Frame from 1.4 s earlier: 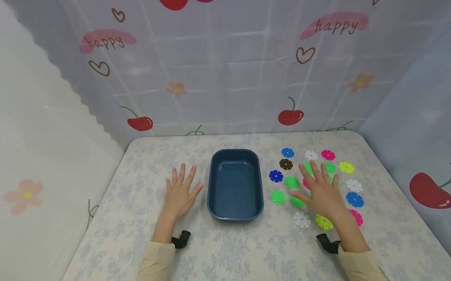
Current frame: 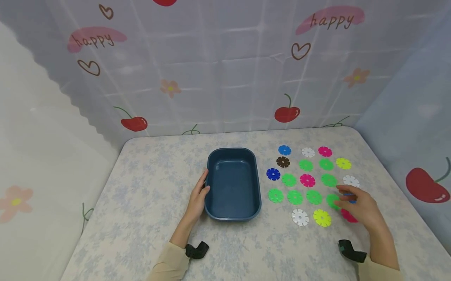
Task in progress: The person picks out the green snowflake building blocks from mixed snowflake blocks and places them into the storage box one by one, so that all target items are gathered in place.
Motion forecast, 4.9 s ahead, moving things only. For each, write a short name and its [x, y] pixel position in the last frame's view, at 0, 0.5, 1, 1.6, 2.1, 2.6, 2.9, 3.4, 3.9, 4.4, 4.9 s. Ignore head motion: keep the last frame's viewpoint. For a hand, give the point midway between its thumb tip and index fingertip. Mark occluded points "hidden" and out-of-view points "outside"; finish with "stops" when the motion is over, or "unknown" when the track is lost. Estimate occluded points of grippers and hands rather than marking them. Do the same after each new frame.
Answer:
green snowflake block: [335, 201] [335, 201] [335, 201] [335, 201] [335, 201] [335, 200] [337, 196] [328, 181] [300, 168] [270, 161] [243, 159]
right hand: [336, 195] [340, 200] [339, 202] [340, 201] [340, 200] [343, 198] [346, 194] [335, 179] [307, 168] [277, 161] [250, 158]

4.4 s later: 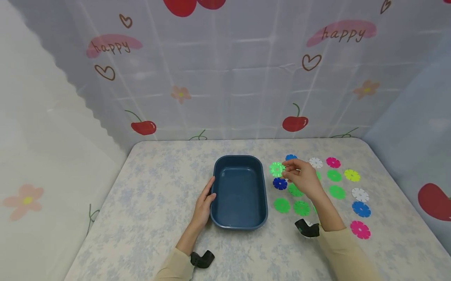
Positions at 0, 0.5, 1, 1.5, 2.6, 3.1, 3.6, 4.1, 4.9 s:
green snowflake block: [278, 169] [250, 166] [234, 169] [230, 173] stops
right hand: [284, 169] [258, 165] [241, 167] [237, 171] [236, 173] [236, 172] [234, 168] [260, 173] [327, 186]

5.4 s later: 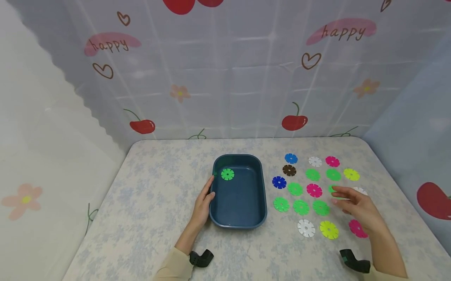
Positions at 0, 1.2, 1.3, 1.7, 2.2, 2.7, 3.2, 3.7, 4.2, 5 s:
green snowflake block: [321, 208] [321, 208] [321, 208] [320, 207] [321, 206] [324, 207] [325, 203] [321, 193] [297, 179] [250, 175]
right hand: [333, 194] [324, 205] [324, 206] [324, 207] [326, 207] [329, 205] [332, 201] [328, 191] [305, 177] [258, 172]

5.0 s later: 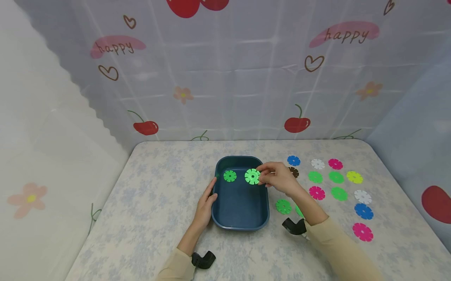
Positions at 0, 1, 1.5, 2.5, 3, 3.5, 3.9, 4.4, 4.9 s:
green snowflake block: [252, 176] [232, 184] [231, 188] stops
right hand: [260, 173] [239, 183] [238, 185] [237, 186] [237, 186] [237, 185] [242, 181] [287, 192] [309, 198]

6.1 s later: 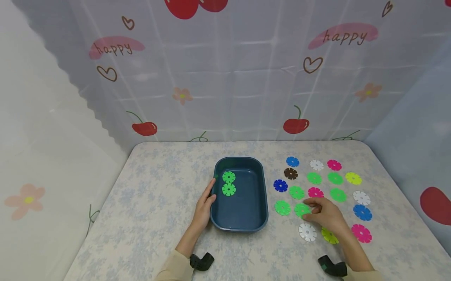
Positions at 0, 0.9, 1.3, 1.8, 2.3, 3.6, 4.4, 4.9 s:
green snowflake block: [302, 210] [303, 209] [303, 208] [306, 203] [291, 191] [231, 199] [230, 203] [230, 203]
right hand: [306, 209] [306, 209] [310, 207] [315, 200] [299, 189] [238, 195] [236, 200] [236, 201]

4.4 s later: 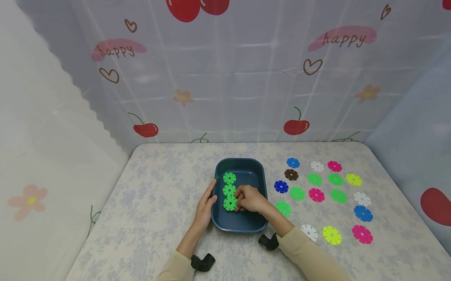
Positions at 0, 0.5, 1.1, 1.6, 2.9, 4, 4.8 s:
right hand: [237, 201] [237, 201] [237, 202] [237, 202] [285, 191] [288, 207] [288, 208]

